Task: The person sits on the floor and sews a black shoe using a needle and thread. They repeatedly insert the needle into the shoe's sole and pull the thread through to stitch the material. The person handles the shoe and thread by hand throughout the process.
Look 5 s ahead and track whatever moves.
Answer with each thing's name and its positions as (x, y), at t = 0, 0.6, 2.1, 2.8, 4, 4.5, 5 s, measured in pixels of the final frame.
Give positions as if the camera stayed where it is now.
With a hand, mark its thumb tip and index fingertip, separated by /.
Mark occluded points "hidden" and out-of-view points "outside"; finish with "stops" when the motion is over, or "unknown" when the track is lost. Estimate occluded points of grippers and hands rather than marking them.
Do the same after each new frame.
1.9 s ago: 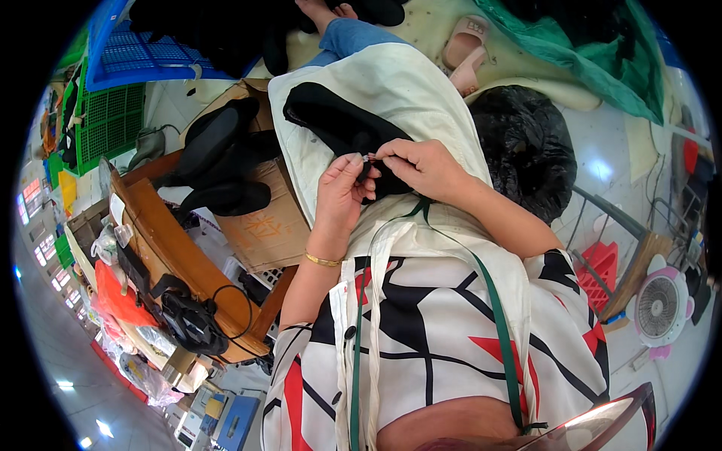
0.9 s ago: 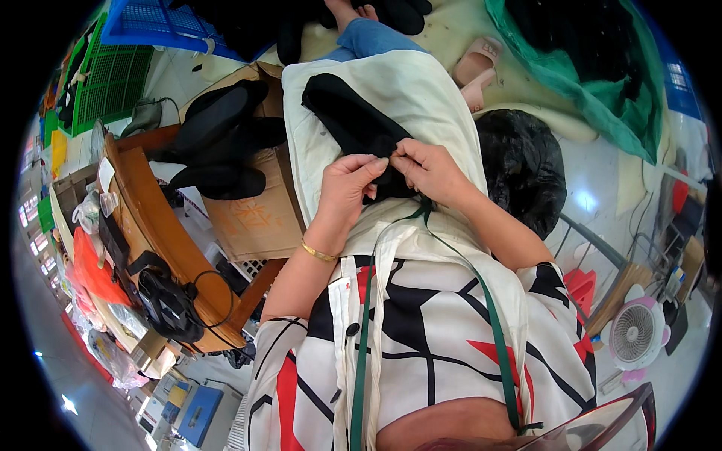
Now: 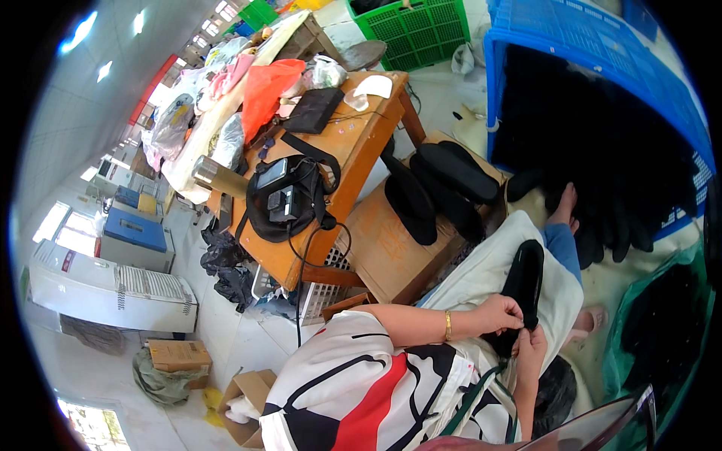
black cloth shoe: (519, 293) (523, 292) (516, 298) (511, 305) stops
sewing needle with black thread: hidden hidden hidden (529, 354) (503, 327) (489, 326) (488, 325)
left hand: (522, 324)/(519, 321) (523, 326)/(520, 322) (490, 323)/(495, 318) (476, 323)/(483, 321) stops
right hand: (524, 329)/(522, 327) (543, 323)/(543, 307) (522, 316)/(521, 317) (549, 356)/(544, 356) (503, 341)/(503, 337) (495, 339)/(494, 332) (493, 338)/(492, 331)

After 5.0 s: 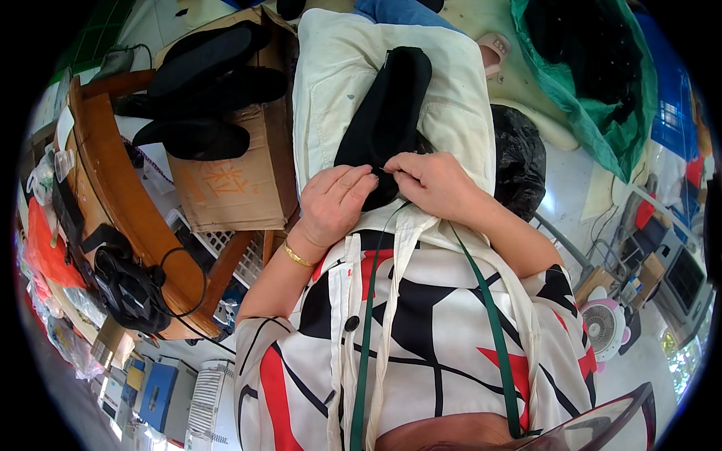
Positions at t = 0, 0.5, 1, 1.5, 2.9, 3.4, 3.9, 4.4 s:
black cloth shoe: (384, 126) (384, 125) (387, 121) (410, 119) (404, 131) (401, 128) stops
left hand: (368, 185)/(371, 177) (371, 183)/(371, 175) (375, 184)/(379, 177) (385, 192)/(393, 185) (375, 187)/(376, 177) (374, 185)/(372, 175) (377, 184)/(377, 178) (373, 184)/(371, 177)
right hand: (402, 178)/(393, 169) (389, 171)/(390, 160) (389, 164)/(392, 153) (389, 164)/(390, 161) (407, 183)/(404, 177) (408, 189)/(399, 179) (406, 189)/(399, 181) (390, 184)/(397, 177)

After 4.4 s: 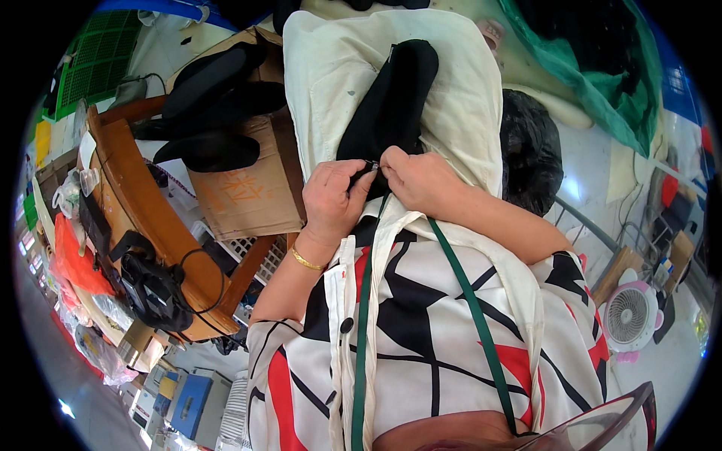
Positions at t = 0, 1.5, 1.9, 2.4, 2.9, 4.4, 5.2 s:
black cloth shoe: (387, 116) (396, 105) (381, 130) (380, 134) (386, 138) (371, 121) (365, 129)
sewing needle with black thread: (379, 165) hidden hidden hidden hidden hidden (340, 71)
left hand: (368, 173)/(364, 166) (375, 183)/(377, 173) (374, 181)/(373, 170) (372, 176)/(371, 165) (377, 162)/(366, 159) (310, 63)/(312, 64) (317, 87)/(317, 103)
right hand: (387, 172)/(393, 165) (343, 144)/(352, 142) (362, 108)/(365, 124) (359, 105)/(360, 117) (365, 106)/(358, 110) (419, 96)/(415, 83) (360, 49)/(345, 53)

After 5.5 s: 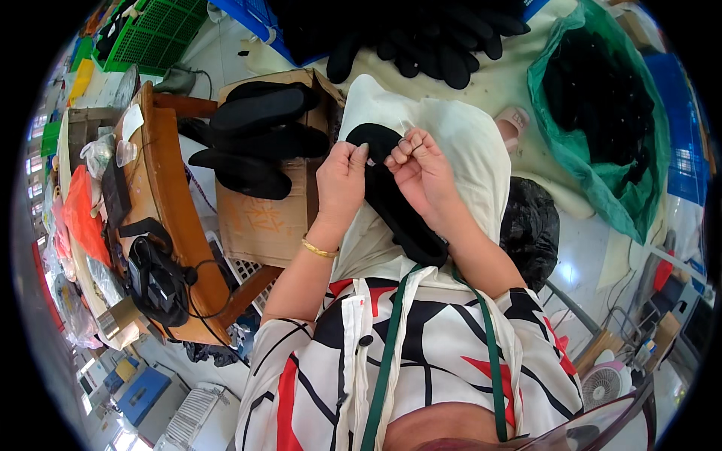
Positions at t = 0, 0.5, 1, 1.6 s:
black cloth shoe: (395, 201) (386, 201) (410, 185) (398, 188)
left hand: (365, 147)/(358, 157) (355, 159)/(349, 158) (399, 162)/(358, 159) (367, 161)/(357, 165)
right hand: (418, 137)/(412, 139) (403, 156)/(396, 159) (379, 231)/(377, 222) (405, 230)/(397, 216)

